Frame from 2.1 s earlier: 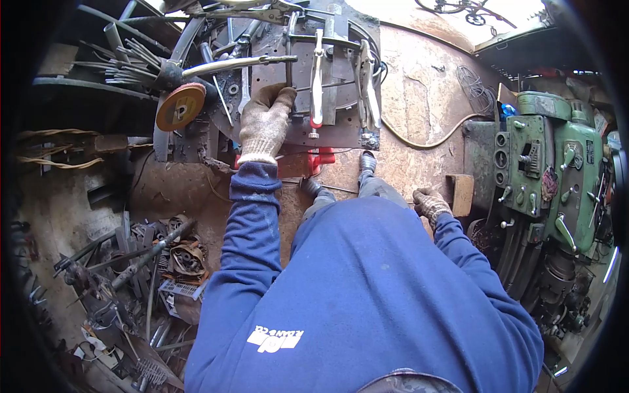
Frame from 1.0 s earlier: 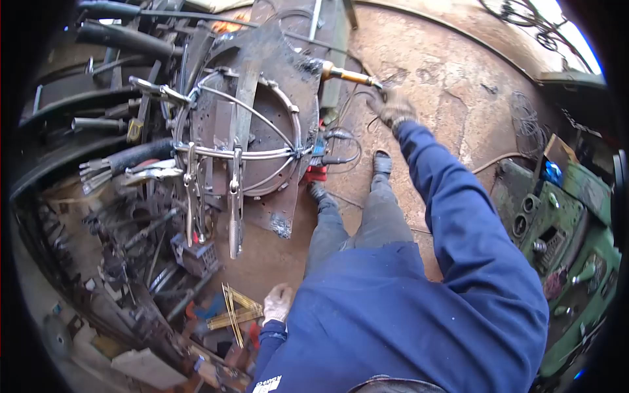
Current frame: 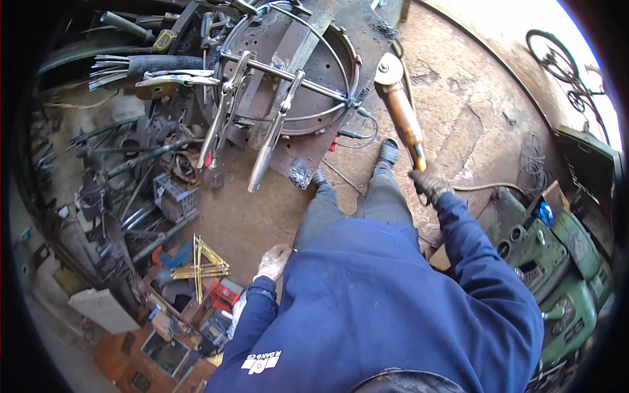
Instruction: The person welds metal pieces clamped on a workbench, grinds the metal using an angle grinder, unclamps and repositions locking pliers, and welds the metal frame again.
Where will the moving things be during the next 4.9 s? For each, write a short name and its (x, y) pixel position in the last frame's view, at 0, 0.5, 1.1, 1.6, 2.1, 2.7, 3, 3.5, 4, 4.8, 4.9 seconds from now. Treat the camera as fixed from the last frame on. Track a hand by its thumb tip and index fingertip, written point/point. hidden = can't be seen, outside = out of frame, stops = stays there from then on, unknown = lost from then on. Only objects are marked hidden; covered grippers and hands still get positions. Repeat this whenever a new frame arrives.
orange angle grinder: (398, 105) (436, 223) (240, 327) (168, 294) (139, 233) (128, 207) (128, 210) (126, 207) (134, 197) (136, 193) (133, 200)
left hand: (288, 249)/(285, 247) (277, 273)/(294, 242) (276, 346)/(295, 315) (194, 306)/(190, 256) (163, 249)/(167, 204) (147, 223)/(158, 178) (148, 226)/(161, 178) (148, 221)/(164, 179) (164, 215)/(168, 175) (168, 215)/(174, 175) (164, 222)/(173, 182)
right hand: (411, 172)/(417, 172) (368, 252)/(383, 248) (287, 318)/(299, 294) (232, 284)/(235, 255) (201, 144)/(222, 119) (201, 142)/(241, 129) (194, 142)/(225, 141) (221, 129)/(243, 124) (227, 138)/(241, 124) (193, 143)/(218, 148) (183, 160)/(210, 161)

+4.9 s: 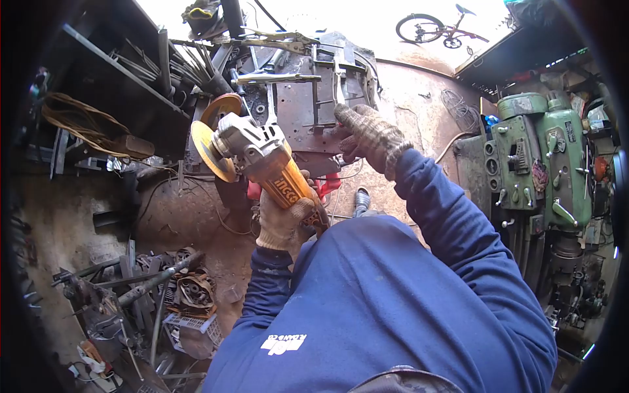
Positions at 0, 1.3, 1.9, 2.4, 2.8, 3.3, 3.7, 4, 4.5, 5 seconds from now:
orange angle grinder: (275, 172) (417, 86) (355, 80) (329, 83) hidden hidden hidden hidden hidden hidden
locking pliers with red-tipped handle: (338, 86) (338, 86) (334, 84) (330, 92) (336, 82) (335, 71) (331, 76) (332, 71) (326, 80) (317, 95)
left hand: (313, 204)/(296, 169) (466, 105)/(458, 82) (347, 101)/(331, 101) (340, 106)/(329, 106) (347, 100)/(326, 95) (344, 133)/(335, 123) (345, 137)/(334, 129) (343, 134)/(329, 126) (341, 126)/(322, 120) (297, 104)/(294, 95)
right hand: (338, 108)/(339, 125) (431, 127)/(432, 121) (384, 98)/(379, 99) (353, 94)/(349, 95) (355, 76)/(358, 76) (348, 124)/(330, 121) (329, 148)/(321, 152) (330, 148)/(325, 150) (336, 114)/(325, 121) (321, 60)/(289, 64)

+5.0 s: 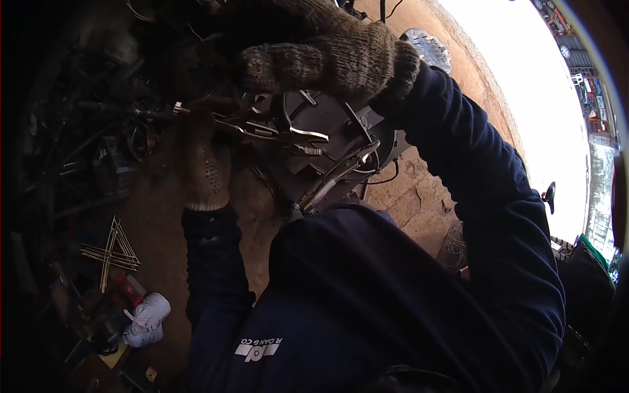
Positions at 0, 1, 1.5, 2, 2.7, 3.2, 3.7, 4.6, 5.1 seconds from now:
locking pliers with red-tipped handle: (251, 126) (405, 63) (419, 76) (416, 78) (410, 108) (418, 64) (425, 68) (412, 63) (415, 69)
left hand: (215, 119)/(236, 105) (404, 78)/(398, 78) (398, 99)/(400, 75) (374, 97)/(372, 86) (389, 109)/(406, 82) (398, 81)/(396, 70) (397, 88)/(390, 65) (380, 89)/(376, 81) (405, 91)/(386, 83)
right hand: (279, 96)/(258, 69) (405, 44)/(411, 23) (414, 53)/(429, 35) (406, 72)/(444, 53) (433, 51)/(419, 46) (432, 50)/(425, 44) (413, 57)/(436, 56) (415, 43)/(413, 45) (435, 55)/(431, 50)

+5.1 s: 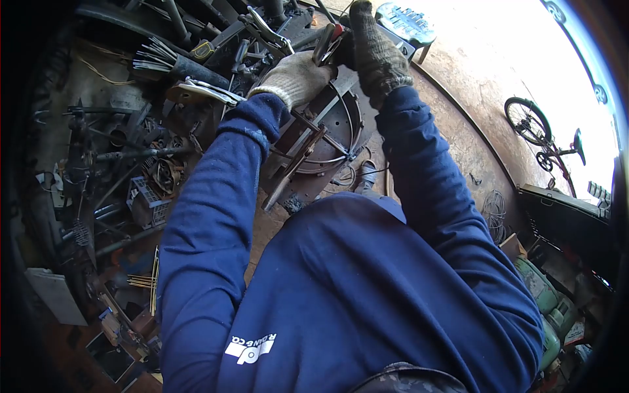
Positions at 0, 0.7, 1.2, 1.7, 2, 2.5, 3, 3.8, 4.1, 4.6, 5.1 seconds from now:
orange angle grinder: hidden hidden hidden hidden (388, 128) (388, 128) (388, 128) (388, 128) (388, 128) (387, 138) (387, 146)
locking pliers with red-tipped handle: (328, 44) (323, 52) (328, 39) (324, 48) (328, 44) (327, 43) (332, 37) (315, 74) stops
left hand: (335, 69)/(323, 68) (337, 71)/(322, 70) (331, 70)/(323, 65) (336, 66)/(321, 63) (336, 71)/(321, 71) (336, 72)/(321, 70) (327, 70)/(320, 67) (268, 141)/(265, 133) (309, 139)/(300, 123) (327, 156)/(306, 119) (277, 174)/(266, 151)
right hand: (337, 20)/(349, 17) (308, 39)/(344, 11) (310, 32)/(335, 19) (334, 16)/(340, 20) (334, 23)/(341, 35) (331, 25)/(332, 23) (313, 32)/(337, 20) (418, 142)/(419, 148) (393, 131)/(405, 131) (374, 129)/(378, 128) (389, 177)/(393, 175)

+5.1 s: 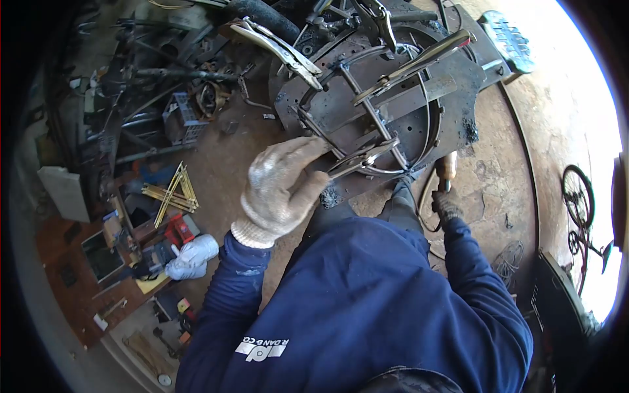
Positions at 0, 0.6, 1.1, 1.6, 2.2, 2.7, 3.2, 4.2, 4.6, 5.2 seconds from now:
orange angle grinder: (447, 167) (415, 304) (159, 344) (150, 242) (188, 194) (201, 195) (197, 201) (266, 177) (271, 171) (271, 170)
left hand: (322, 175)/(319, 144) (251, 279)/(248, 264) (210, 313)/(225, 258) (201, 228)/(207, 185) (220, 203)/(231, 165) (226, 213)/(240, 168) (225, 211)/(233, 167) (270, 215)/(273, 182) stops
right hand: (435, 192)/(438, 192) (385, 279)/(395, 282) (257, 283)/(285, 261) (192, 229)/(205, 194) (206, 205)/(219, 178) (212, 209)/(219, 182) (212, 211)/(236, 175) (247, 182)/(281, 164) stops

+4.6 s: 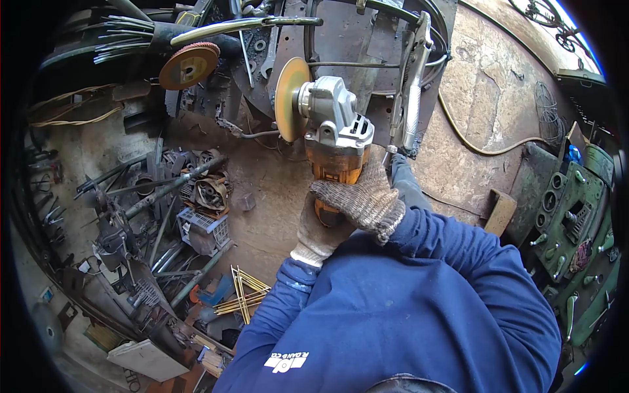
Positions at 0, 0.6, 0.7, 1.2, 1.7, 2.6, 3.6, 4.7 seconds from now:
right hand: (313, 192)/(336, 147) (310, 191)/(335, 144) (310, 191)/(335, 144) (307, 190)/(332, 144) (309, 192)/(326, 150) (306, 183)/(326, 142) (308, 181)/(324, 146) (301, 183)/(323, 141)

